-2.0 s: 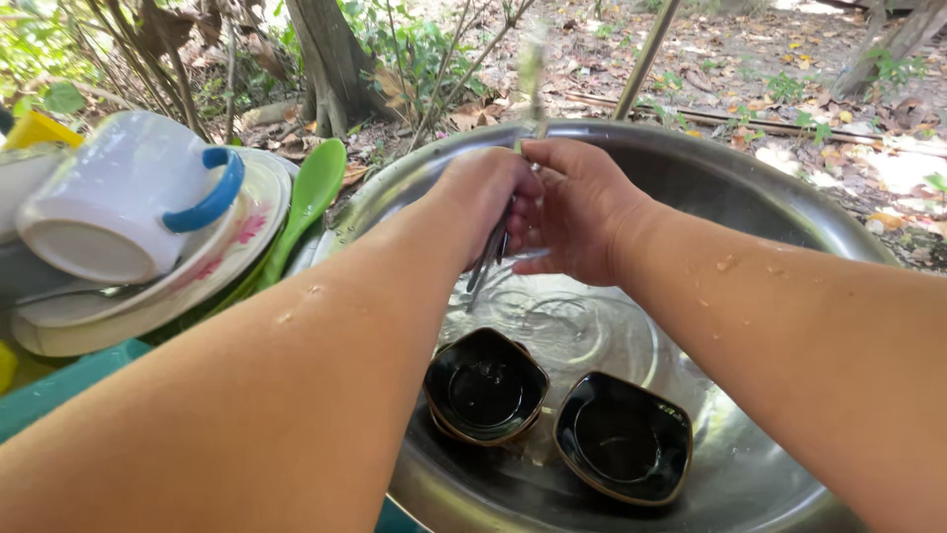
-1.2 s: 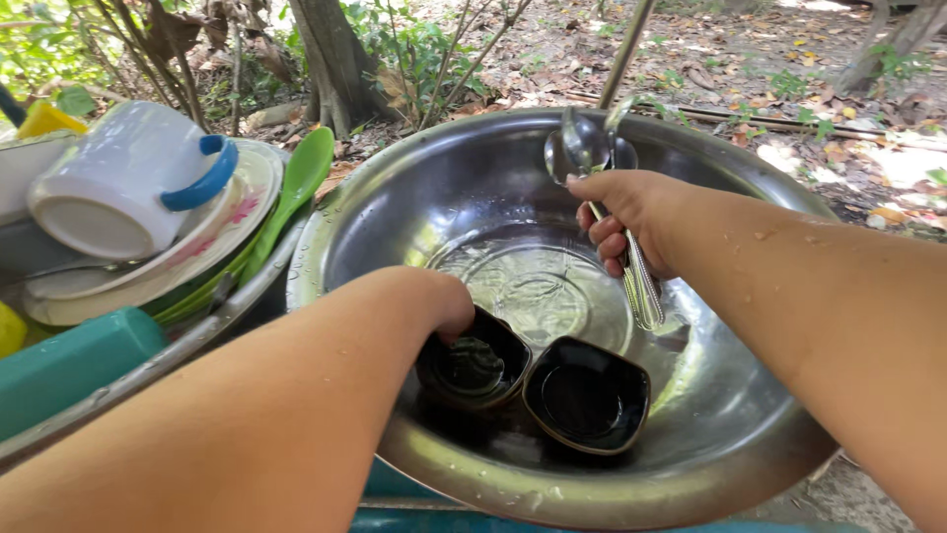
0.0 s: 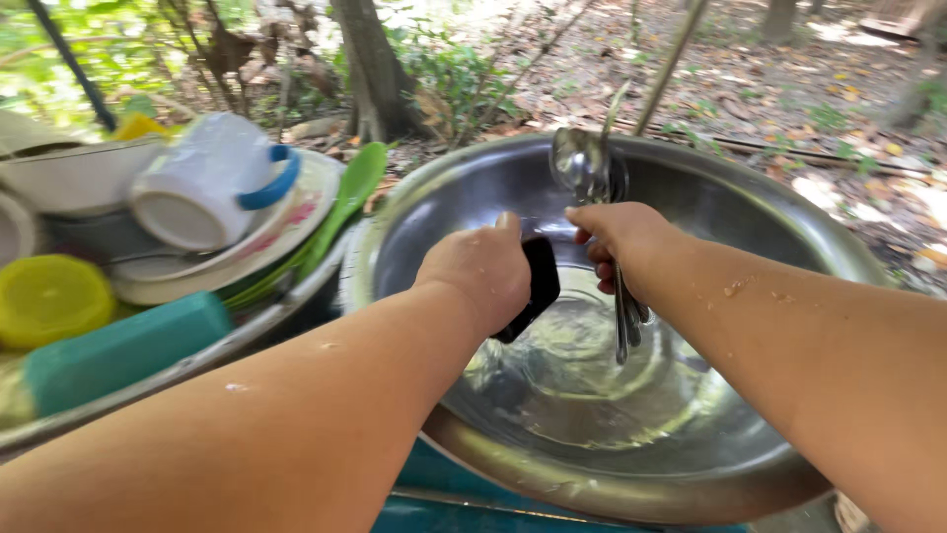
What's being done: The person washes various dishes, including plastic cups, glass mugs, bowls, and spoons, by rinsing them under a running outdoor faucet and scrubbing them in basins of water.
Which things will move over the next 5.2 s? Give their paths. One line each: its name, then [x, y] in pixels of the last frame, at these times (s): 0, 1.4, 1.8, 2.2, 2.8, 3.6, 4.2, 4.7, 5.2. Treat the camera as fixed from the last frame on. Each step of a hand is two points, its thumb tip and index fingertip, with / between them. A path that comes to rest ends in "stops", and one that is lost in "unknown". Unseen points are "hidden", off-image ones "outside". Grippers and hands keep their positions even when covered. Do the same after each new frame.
bunch of metal spoons: [604, 222] [185, 226] [218, 247] [255, 272] hidden hidden hidden hidden hidden
stack of black square bowls: [530, 286] outside [7, 226] [108, 174] [123, 237] hidden hidden [175, 234] [175, 234]
left hand: [504, 269]/[495, 250] outside outside/[13, 245] [116, 194]/[142, 206] [76, 212]/[94, 224] [83, 26]/[96, 42] [209, 71]/[208, 89] [171, 62]/[173, 73] [118, 79]/[130, 90]
right hand: [571, 213]/[583, 239] [247, 251]/[278, 241] [158, 233]/[174, 219] [140, 141]/[147, 111] [152, 196]/[206, 152] outside outside outside [47, 22]/[81, 21]

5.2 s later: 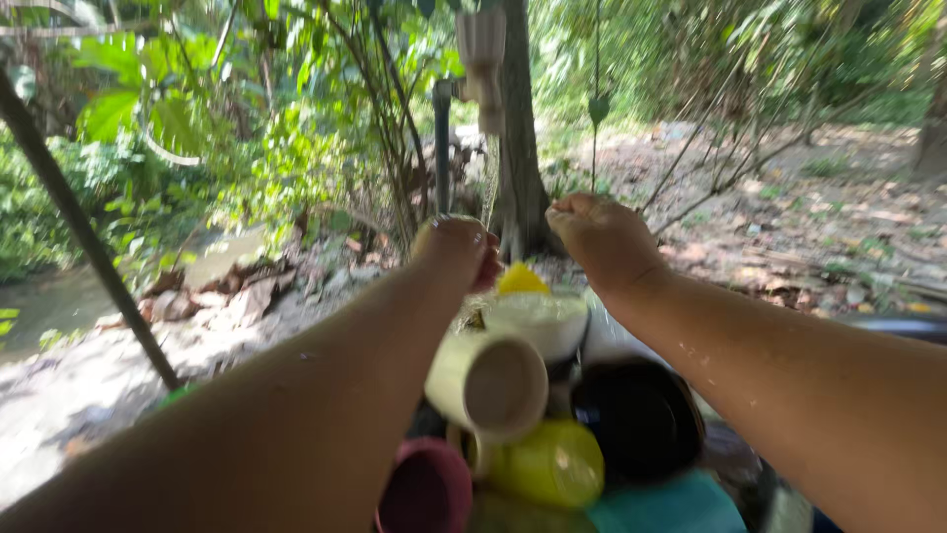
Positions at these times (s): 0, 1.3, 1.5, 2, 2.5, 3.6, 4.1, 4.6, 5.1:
pink plastic cup: [425, 486] [394, 494] [381, 446] [514, 227] [559, 150] [526, 185] [529, 197] [819, 290] outside
cream ceramic mug: [485, 383] [464, 372] [483, 397] [491, 363] stops
white faucet knob: [481, 36] [481, 36] [481, 36] [481, 36] [505, 10] [508, 40] [526, 40] [542, 40] hidden
left hand: [482, 234]/[491, 243] [381, 373]/[375, 387] [392, 342]/[387, 358] [476, 155]/[472, 172] [475, 74]/[483, 67] [509, 66]/[513, 73] [525, 77]/[512, 20] [663, 243]/[677, 242] outside
right hand: [549, 214]/[549, 208] [481, 406]/[494, 358] [482, 385]/[490, 367] [514, 228]/[554, 153] [492, 197]/[501, 160] [479, 238]/[504, 188] [492, 243]/[505, 195] [784, 324]/[836, 219] outside

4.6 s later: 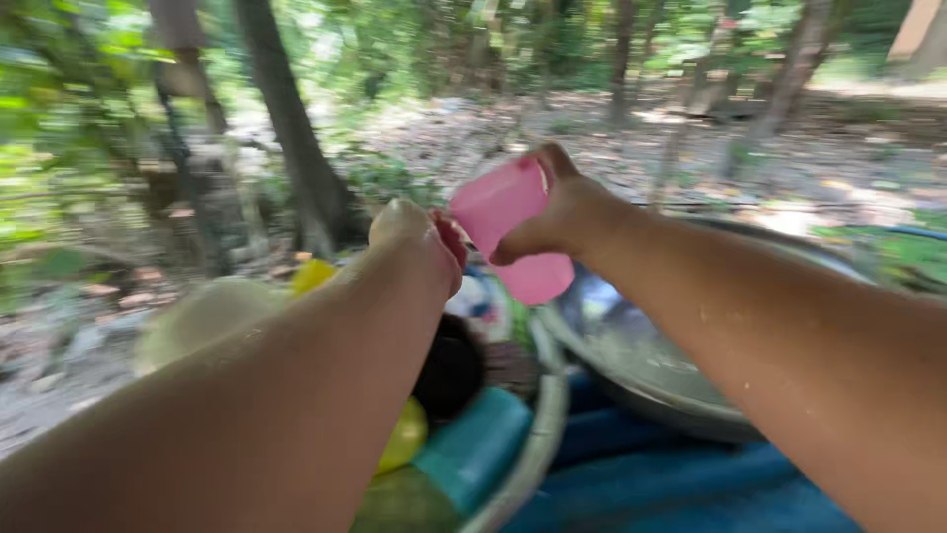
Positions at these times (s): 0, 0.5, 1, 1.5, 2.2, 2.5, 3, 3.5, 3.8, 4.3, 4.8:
large steel basin: [695, 326] [695, 326] [695, 326] [695, 326] [695, 326] [635, 348] [700, 323] [686, 330] [684, 360] [690, 197] [756, 103]
pink plastic cup: [512, 230] [695, 220] [601, 245] [180, 452] hidden hidden hidden hidden hidden hidden hidden
left hand: [418, 213]/[428, 210] [638, 245]/[651, 264] [588, 184]/[575, 196] [261, 409]/[103, 431] [661, 289]/[655, 289] [589, 347]/[554, 329] [649, 320]/[600, 302] [644, 319]/[611, 292] [503, 318]/[475, 261] [460, 224]/[442, 230] [480, 141]/[458, 155]
right hand: [503, 263]/[520, 166] [721, 255]/[663, 191] [622, 285]/[594, 200] [493, 350]/[498, 249] [784, 262]/[790, 226] [837, 263]/[812, 284] [902, 258]/[856, 261] [887, 254]/[843, 265] [861, 275]/[835, 286] [885, 171]/[865, 165] [926, 135]/[925, 103]

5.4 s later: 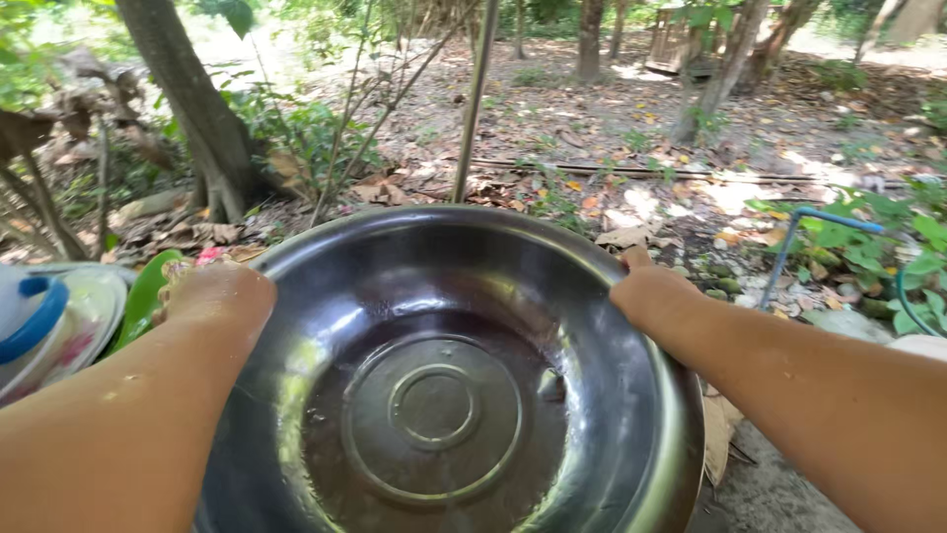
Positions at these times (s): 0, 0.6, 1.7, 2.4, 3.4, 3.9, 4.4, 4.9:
large steel basin: [441, 385] outside stops
left hand: [238, 324]/[246, 310] outside outside outside outside outside outside outside
right hand: [622, 295]/[626, 264] outside/[36, 294] outside outside outside outside outside outside

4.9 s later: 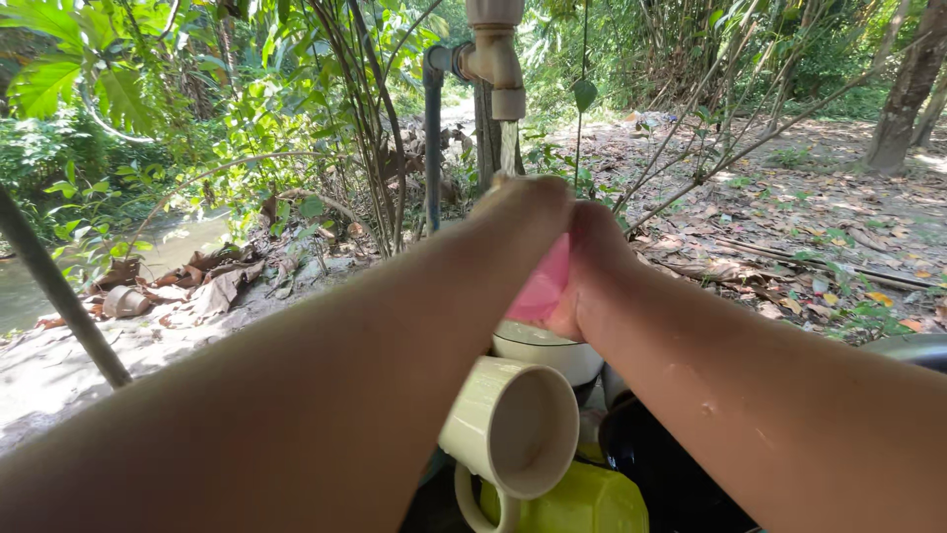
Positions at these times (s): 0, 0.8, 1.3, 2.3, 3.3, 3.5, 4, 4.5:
stack of black square bowls: [658, 466] [658, 466] [658, 466] [658, 466] [658, 466] [658, 466] [656, 411] [659, 404]
pink plastic cup: [542, 281] [551, 244] [553, 249] [734, 268] hidden hidden outside hidden
left hand: [554, 223]/[545, 214] [516, 168]/[525, 172] [533, 179]/[515, 204] [625, 210]/[623, 227] [707, 435]/[652, 393] [697, 489]/[650, 434] outside/[626, 443] [668, 455]/[627, 395]
right hand: [540, 205]/[501, 225] [573, 221]/[506, 242] [606, 215]/[588, 214] [735, 213]/[738, 183] [877, 460]/[884, 380] [803, 458]/[794, 396] outside/[645, 430] [668, 498]/[631, 419]

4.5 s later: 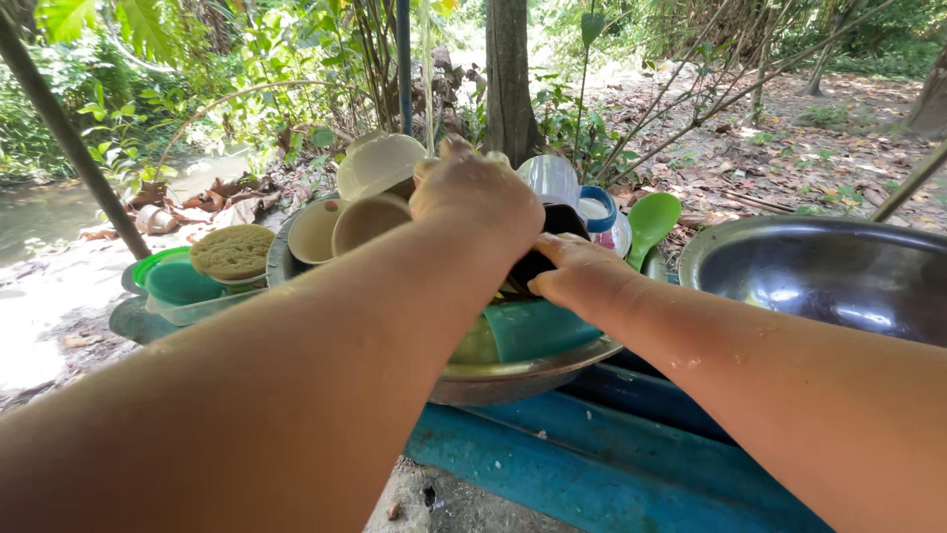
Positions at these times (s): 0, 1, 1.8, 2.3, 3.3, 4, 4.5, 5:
stack of black square bowls: [547, 244] [539, 265] stops
yellow plastic cup: hidden [474, 128] [467, 124] [478, 119] [430, 121] [442, 141] [472, 105] [686, 142]
left hand: [506, 228]/[495, 202] [419, 86]/[437, 103] [486, 54]/[488, 75] [478, 52]/[479, 76] [441, 74]/[447, 82] [465, 77]/[462, 87] [478, 94]/[468, 108] [651, 144]/[638, 137]
right hand: [530, 288]/[520, 246] [481, 100]/[481, 107] [495, 102]/[463, 108] [539, 93]/[527, 93] [469, 110]/[439, 135] [472, 113]/[440, 132] [517, 72]/[524, 64] [721, 114]/[731, 84]

